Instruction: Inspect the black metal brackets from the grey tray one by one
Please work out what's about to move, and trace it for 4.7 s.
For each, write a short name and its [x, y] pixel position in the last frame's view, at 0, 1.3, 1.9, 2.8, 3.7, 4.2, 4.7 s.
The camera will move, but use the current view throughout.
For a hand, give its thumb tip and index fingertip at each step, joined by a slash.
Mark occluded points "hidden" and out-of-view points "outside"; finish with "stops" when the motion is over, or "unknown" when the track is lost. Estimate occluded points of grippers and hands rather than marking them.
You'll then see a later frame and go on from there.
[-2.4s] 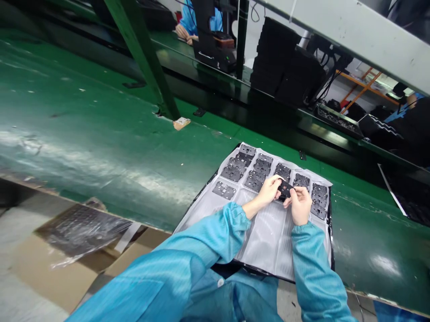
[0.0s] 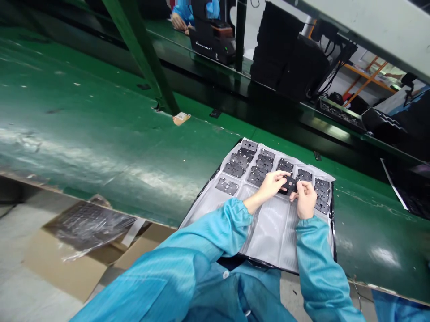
black metal bracket: [290, 184] [289, 188] [295, 188] [218, 197] [223, 195] stops
black metal bracket: [215, 114] [215, 114] [215, 114] [215, 114] [294, 167] [328, 190] [308, 195]
left hand: [288, 179]/[290, 176] [287, 181]/[292, 181] [289, 183]/[293, 182] [217, 187]/[218, 186] unknown
right hand: [298, 183]/[298, 184] [301, 185]/[298, 185] [303, 187]/[302, 186] [289, 190]/[287, 192] [290, 191]/[286, 189] [313, 186]/[309, 179] [302, 187]/[297, 185]

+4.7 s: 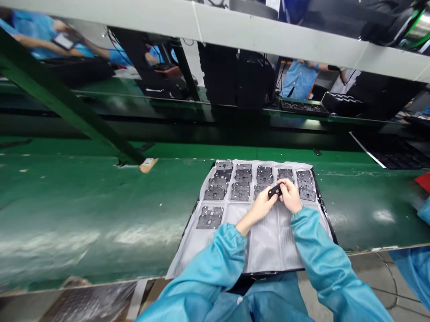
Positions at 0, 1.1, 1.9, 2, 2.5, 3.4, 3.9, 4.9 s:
black metal bracket: [275, 191] [275, 192] [278, 192] [278, 191] [277, 189] [273, 188] [272, 187] [266, 188]
left hand: [279, 195]/[275, 196] [278, 195]/[278, 196] [281, 199]/[277, 199] [282, 199]/[278, 200] [278, 193]/[276, 196] [277, 191]/[275, 193] [277, 191]/[276, 189] [263, 184]/[267, 184]

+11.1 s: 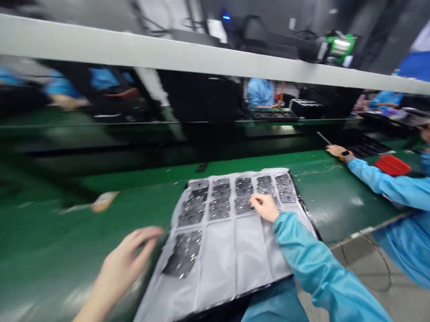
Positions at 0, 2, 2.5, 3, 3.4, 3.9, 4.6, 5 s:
black metal bracket: [243, 206] [243, 206] [243, 206] [259, 192] [253, 196] stops
right hand: [251, 201]/[249, 206] [253, 198]/[253, 203] [253, 200]/[251, 204] [261, 190]/[257, 191] [259, 188]/[255, 188] [258, 188]/[256, 192] stops

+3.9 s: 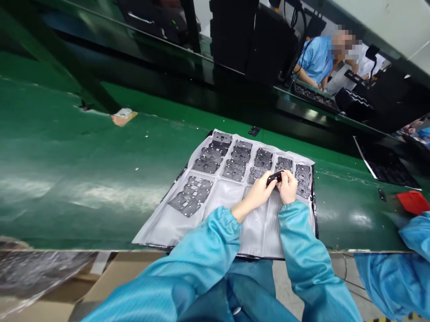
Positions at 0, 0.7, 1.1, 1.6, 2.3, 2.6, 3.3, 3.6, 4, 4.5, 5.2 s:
left hand: [276, 182]/[276, 182] [275, 182]/[276, 181] [276, 182]/[277, 182] [275, 181]/[275, 181] [278, 180]/[273, 182] [278, 181]/[274, 182] [269, 170]/[270, 171] stops

